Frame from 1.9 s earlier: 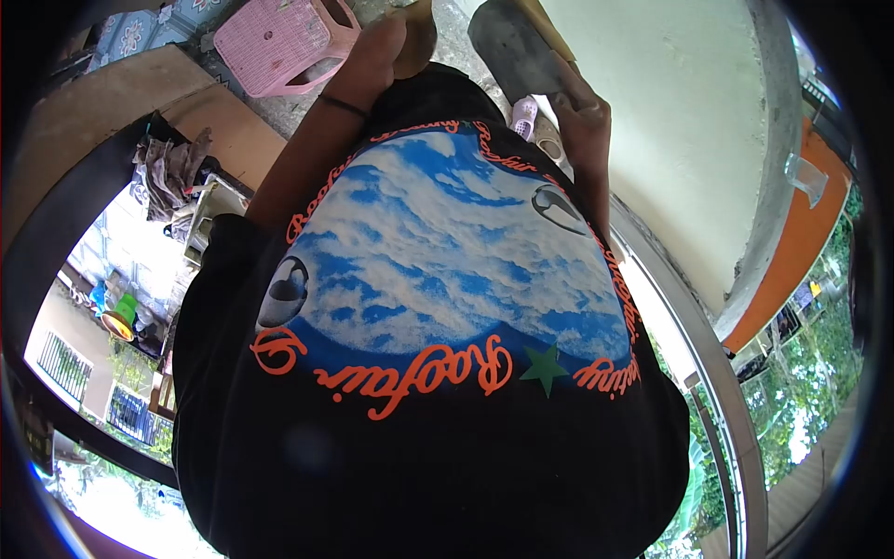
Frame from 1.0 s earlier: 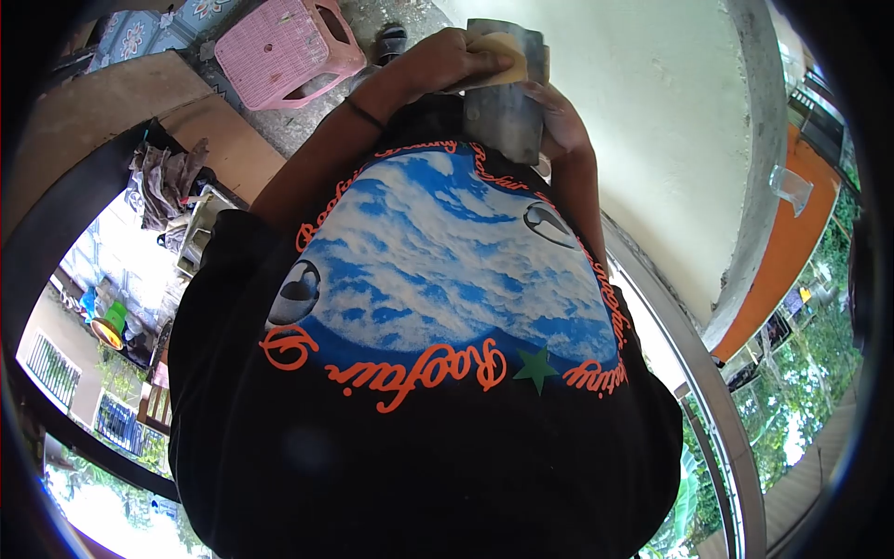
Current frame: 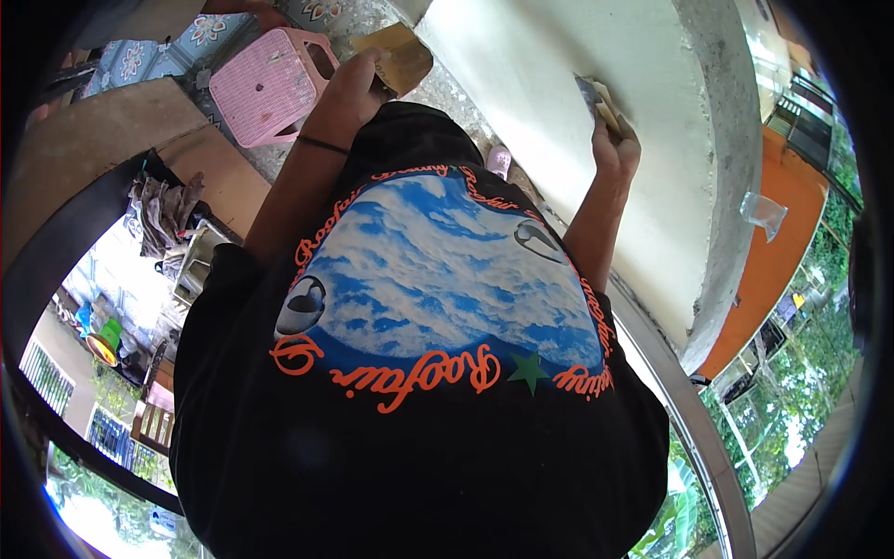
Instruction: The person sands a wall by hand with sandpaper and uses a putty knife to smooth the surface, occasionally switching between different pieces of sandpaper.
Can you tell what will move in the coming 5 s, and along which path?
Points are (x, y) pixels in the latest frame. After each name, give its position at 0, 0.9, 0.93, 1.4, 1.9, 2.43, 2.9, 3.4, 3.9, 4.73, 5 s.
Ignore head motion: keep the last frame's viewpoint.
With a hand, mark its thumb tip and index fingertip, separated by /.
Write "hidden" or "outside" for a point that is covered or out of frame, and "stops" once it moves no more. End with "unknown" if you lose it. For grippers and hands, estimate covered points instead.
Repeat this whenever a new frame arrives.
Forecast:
small folded sandpaper piece: (397, 57) (474, 20) (486, 19) outside (555, 2) outside outside outside outside outside outside
left hand: (386, 49)/(397, 46) (482, 32)/(478, 24) (497, 37)/(491, 29) (572, 17)/(567, 16) (553, 9)/(546, 1) (565, 3)/(521, 2) outside/(540, 5) outside outside (559, 3)/outside (561, 7)/outside
right hand: (624, 116)/(615, 102) (620, 109)/(609, 94) (622, 109)/(610, 94) (619, 110)/(609, 93) (615, 107)/(604, 92) (620, 109)/(606, 92) (618, 107)/(606, 92) (617, 106)/(603, 90) (618, 104)/(602, 89) (610, 107)/(591, 97) (612, 107)/(594, 99)

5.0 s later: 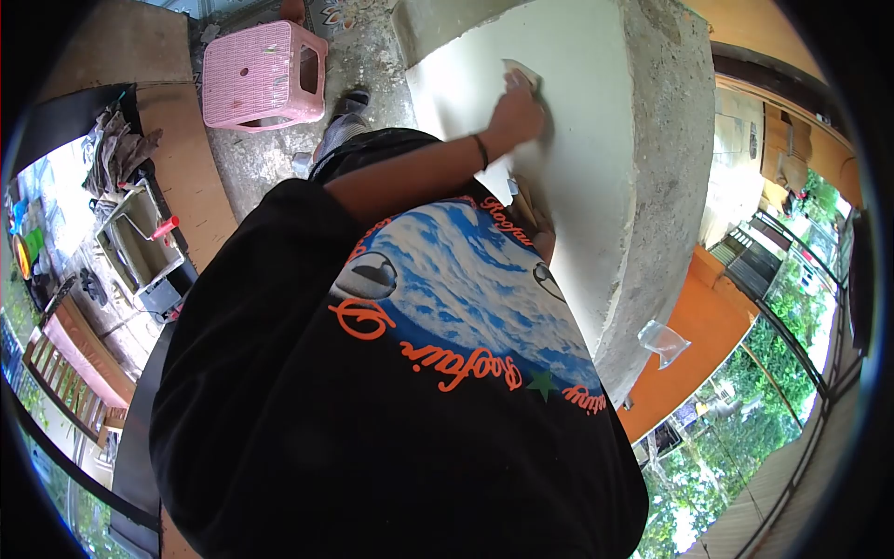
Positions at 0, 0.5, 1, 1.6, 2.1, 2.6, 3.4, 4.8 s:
small folded sandpaper piece: (522, 77) (542, 78) (511, 62) (488, 75) (463, 48) (453, 29) (498, 27) (576, 384)
stack of gray sandpaper sheets: (520, 203) (523, 201) (532, 214) (532, 226) (533, 217) (491, 94) (482, 68) (574, 363)
left hand: (534, 104)/(511, 76) (535, 85)/(522, 68) (526, 71)/(532, 68) (501, 66)/(504, 69) (476, 43)/(480, 53) (457, 12)/(468, 26) (502, 25)/(512, 30) (569, 380)/(570, 348)
right hand: (541, 212)/(528, 199) (541, 209)/(535, 191) (545, 219)/(543, 199) (547, 225)/(542, 207) (540, 210)/(543, 198) (504, 103)/(494, 91) (513, 104)/(504, 88) (580, 410)/(597, 382)

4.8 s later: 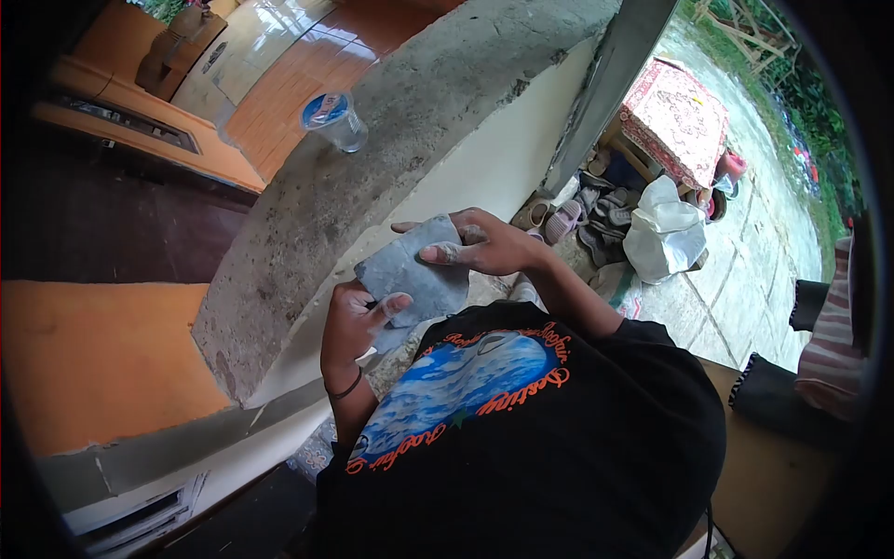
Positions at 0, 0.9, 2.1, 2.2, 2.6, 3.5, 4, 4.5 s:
small folded sandpaper piece: (419, 266) (559, 125) (493, 219) (534, 157) (531, 137) (431, 210) (456, 184) (532, 126)
stack of gray sandpaper sheets: (402, 291) (507, 76) (523, 73) (528, 73) (516, 71) (313, 291) (310, 287) (291, 272)
left hand: (412, 298)/(400, 294) (505, 107)/(509, 74) (535, 98)/(512, 62) (540, 98)/(517, 62) (511, 99)/(523, 65) (330, 328)/(315, 282) (315, 318)/(293, 271) (301, 301)/(274, 267)
right hand: (427, 256)/(404, 229) (554, 134)/(558, 125) (497, 208)/(481, 215) (529, 159)/(520, 164) (531, 134)/(537, 130) (427, 200)/(443, 184) (444, 178)/(453, 171) (527, 114)/(513, 118)

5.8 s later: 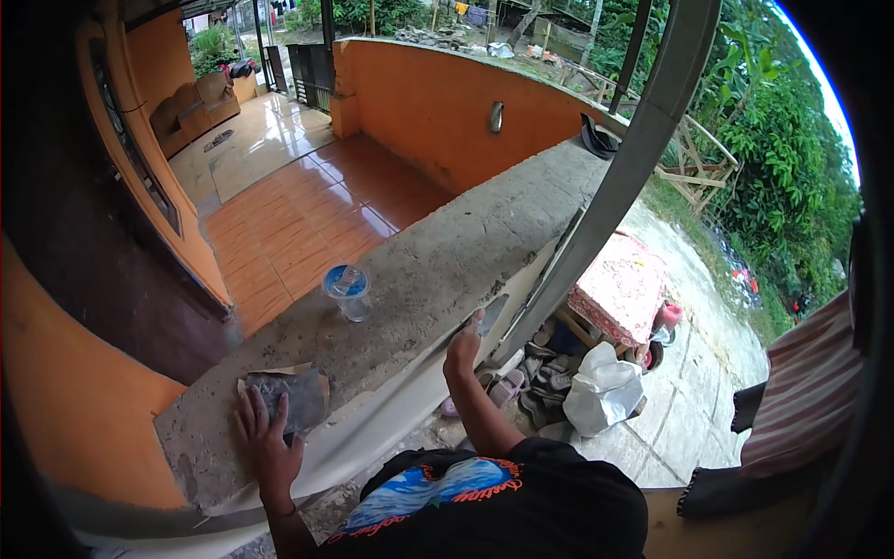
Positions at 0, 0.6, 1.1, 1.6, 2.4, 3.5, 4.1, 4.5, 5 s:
small folded sandpaper piece: (489, 316) (414, 388) (398, 401) (440, 373) (506, 312) (441, 359) (462, 339) (498, 302) (530, 271)
stack of gray sandpaper sheets: (288, 400) (298, 406) (297, 407) (300, 401) (303, 399) (310, 408) stops
left hand: (302, 436)/(283, 397) (317, 438)/(307, 404) (324, 439)/(304, 400) (333, 432)/(300, 388) (328, 433)/(300, 385) (325, 442)/(321, 406) (323, 439)/(310, 394) (324, 438)/(312, 391) (330, 431)/(312, 387)
right hand: (479, 314)/(468, 320) (399, 393)/(397, 397) (401, 389)/(386, 389) (437, 361)/(420, 360) (506, 296)/(492, 285) (437, 355)/(442, 346) (443, 333)/(435, 334) (487, 296)/(478, 299) (526, 258)/(515, 264)

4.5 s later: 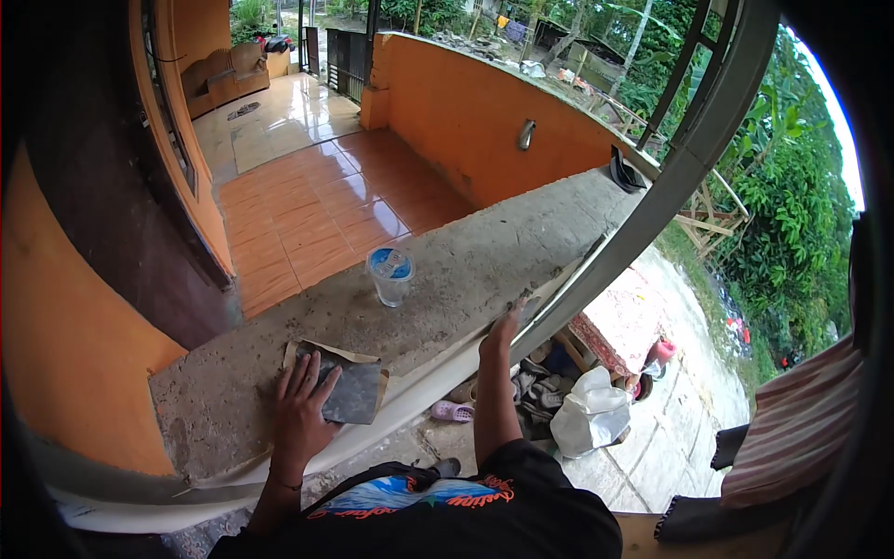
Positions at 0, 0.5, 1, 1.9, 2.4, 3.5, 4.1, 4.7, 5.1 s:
small folded sandpaper piece: (524, 309) (553, 285) (579, 263) (487, 339) (432, 382) (490, 341) (456, 361) (481, 345) (465, 354)
stack of gray sandpaper sheets: (338, 384) (338, 383) (336, 383) (395, 381) (390, 338) stops
left hand: (342, 419)/(340, 369) (350, 412)/(340, 365) (353, 412)/(333, 366) (410, 424)/(418, 380) (417, 369)/(437, 350) (415, 363)/(434, 341) stops
right hand: (517, 301)/(503, 303) (552, 272)/(539, 276) (580, 257)/(570, 252) (497, 327)/(485, 323) (437, 373)/(436, 357) (488, 337)/(473, 325) (464, 350)/(467, 340) (477, 340)/(463, 331) (470, 346)/(451, 335)

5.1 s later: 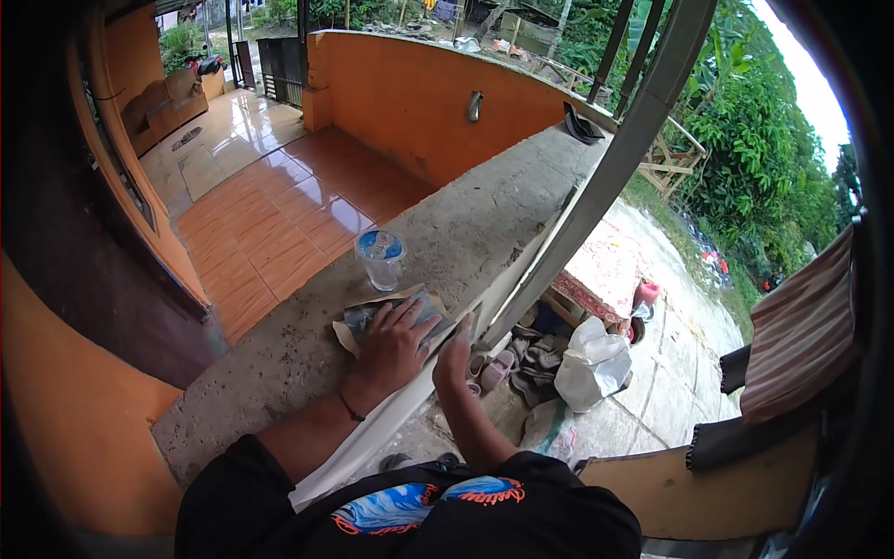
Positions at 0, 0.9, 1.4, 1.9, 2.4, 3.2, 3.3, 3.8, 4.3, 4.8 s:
small folded sandpaper piece: (469, 326) (452, 343) (429, 376) (477, 301) (498, 285) (483, 310) (486, 306) (453, 345) (473, 324) (457, 341)
right hand: (473, 315)/(450, 309) (460, 332)/(445, 319) (427, 359)/(441, 342) (447, 368)/(441, 330) (489, 321)/(491, 289) (486, 298)/(471, 292) (491, 293)/(471, 286) (462, 329)/(450, 317) (476, 312)/(458, 307) (467, 327)/(449, 318)

